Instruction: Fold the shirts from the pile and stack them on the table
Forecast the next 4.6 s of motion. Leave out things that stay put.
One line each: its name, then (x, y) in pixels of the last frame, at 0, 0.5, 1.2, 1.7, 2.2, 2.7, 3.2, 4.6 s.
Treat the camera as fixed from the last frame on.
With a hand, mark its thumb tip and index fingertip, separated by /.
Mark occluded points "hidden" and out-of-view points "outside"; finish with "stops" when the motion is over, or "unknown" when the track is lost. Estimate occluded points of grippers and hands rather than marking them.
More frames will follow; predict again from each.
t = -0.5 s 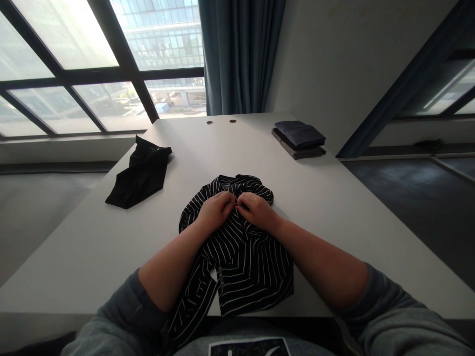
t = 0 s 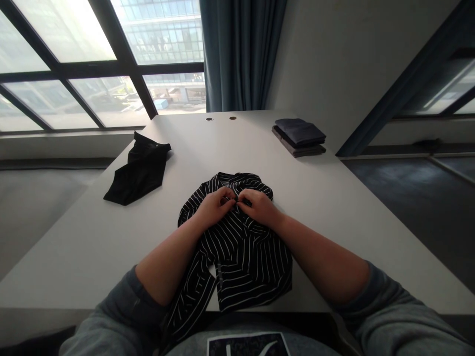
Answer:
left hand: (233, 203)/(234, 200) (241, 216)/(240, 207) (237, 203)/(236, 203) (237, 206)/(234, 207) (236, 204)/(234, 206) (239, 204)/(236, 204) (244, 217)/(235, 218) (235, 206)/(236, 208)
right hand: (239, 202)/(241, 205) (244, 192)/(245, 193) (242, 207)/(238, 204) (240, 205)/(238, 204) (240, 205)/(238, 204) (243, 198)/(242, 201) (252, 189)/(251, 189) (238, 207)/(240, 207)

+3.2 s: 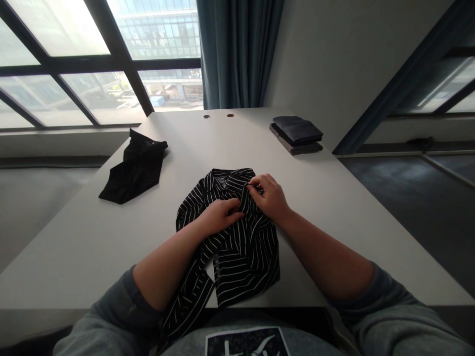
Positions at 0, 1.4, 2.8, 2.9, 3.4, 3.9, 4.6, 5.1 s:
black shirt with white stripes: (232, 235) (231, 233) (229, 223) stops
left hand: (242, 215)/(233, 215) (233, 204)/(234, 205) (229, 199)/(226, 204) (227, 197)/(227, 200) (235, 200)/(228, 208) (232, 201)/(234, 201) (236, 204)/(232, 206) (237, 202)/(234, 207)
right hand: (250, 186)/(250, 186) (237, 205)/(238, 205) (264, 221)/(267, 228) (268, 219)/(274, 226) (239, 205)/(235, 199) (241, 205)/(239, 204) (246, 204)/(236, 200) (241, 205)/(238, 204)

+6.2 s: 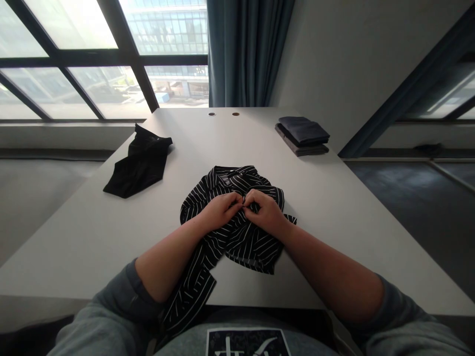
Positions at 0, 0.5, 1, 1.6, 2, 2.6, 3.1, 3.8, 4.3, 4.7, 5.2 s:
black shirt with white stripes: (234, 222) (235, 221) (234, 218) (233, 215) (229, 231) (162, 159) (162, 163) (148, 153) (143, 149) stops
dark navy shirt: (304, 130) (304, 130) (304, 130) (304, 130) (304, 130) (304, 130) (304, 130) (304, 130) (304, 126) (303, 98) (247, 213)
left hand: (242, 206)/(241, 209) (238, 209)/(242, 205) (221, 191)/(226, 186) (219, 186)/(211, 176) (234, 191)/(227, 176) (147, 101)/(134, 90) (189, 170)/(190, 170) (158, 170)/(150, 164) (143, 158)/(137, 155) (181, 168)/(180, 160) (218, 210)/(221, 198)
right hand: (247, 207)/(248, 209) (263, 188)/(258, 188) (259, 189)/(255, 183) (263, 191)/(261, 182) (242, 221)/(226, 208) (249, 193)/(244, 187) (285, 155)/(285, 149) (293, 151)/(299, 140) (299, 142)/(302, 130) (319, 78)/(322, 46) (265, 194)/(263, 180)

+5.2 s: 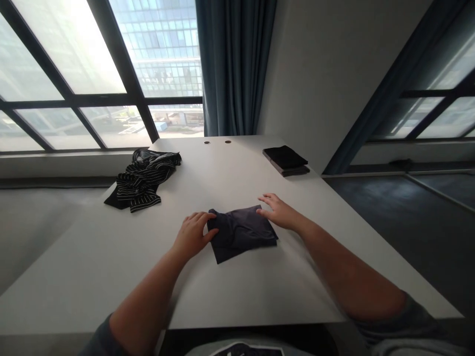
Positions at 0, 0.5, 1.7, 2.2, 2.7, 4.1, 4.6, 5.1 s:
dark navy shirt: (242, 231) (245, 241) (242, 248) stops
left hand: (216, 230)/(218, 218) (214, 217)/(213, 226) (222, 210)/(225, 205) (225, 209)/(227, 205) (230, 217)/(230, 216) (232, 215)/(232, 215) (231, 218)/(231, 217) (232, 224)/(223, 223)
right hand: (257, 213)/(254, 201) (261, 211)/(264, 219) (234, 214)/(230, 210) (235, 210)/(232, 211) (234, 214)/(230, 214) (237, 209)/(235, 208) (237, 216)/(232, 215) (235, 220)/(230, 214)

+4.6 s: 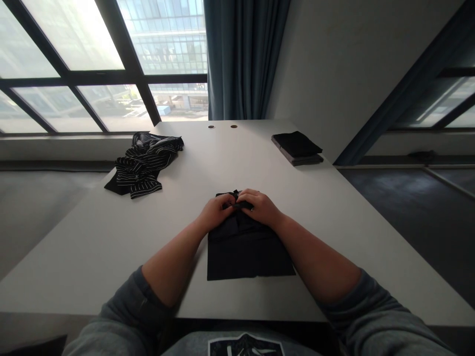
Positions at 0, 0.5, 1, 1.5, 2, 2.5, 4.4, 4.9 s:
dark navy shirt: (246, 239) (246, 242) (246, 242) (246, 242) (245, 241) (246, 241) (240, 235) (155, 155)
left hand: (235, 208)/(234, 207) (236, 214)/(226, 214) (234, 208)/(232, 206) (235, 210)/(231, 211) (236, 206)/(234, 205) (237, 212)/(236, 213) (228, 204)/(225, 198) (152, 131)/(151, 121)
right hand: (241, 206)/(236, 205) (239, 210)/(234, 203) (240, 205)/(233, 204) (236, 210)/(232, 207) (241, 199)/(239, 201) (239, 203)/(237, 204) (239, 207)/(239, 184) (259, 184)/(257, 175)

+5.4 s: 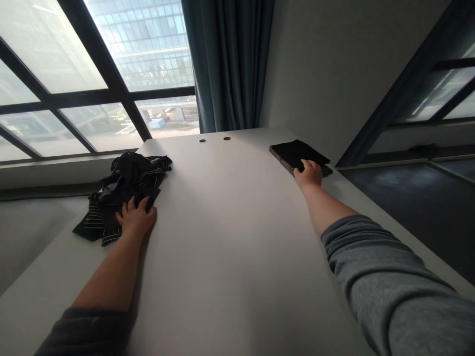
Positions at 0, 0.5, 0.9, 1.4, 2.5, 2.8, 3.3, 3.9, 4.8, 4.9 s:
dark navy shirt: (131, 188) (117, 195) stops
plain black shirt: (300, 153) (289, 208) (264, 271) (259, 318) outside outside outside outside outside outside
left hand: (154, 207)/(148, 199) (218, 236)/(215, 211) (234, 290)/(234, 250) (226, 268)/(226, 270) (223, 252)/(223, 252) (238, 278)/(238, 268) (227, 264)/(222, 255) (223, 257)/(232, 252) (228, 275)/(230, 274) (227, 275)/(227, 276)
right hand: (297, 169)/(301, 161) (294, 173)/(291, 177) (277, 217)/(268, 210) (276, 286)/(258, 270) (258, 237)/(257, 237) (251, 279)/(244, 273) (243, 271)/(235, 265) (239, 258)/(237, 260) (237, 272)/(232, 269) (238, 270)/(232, 267)

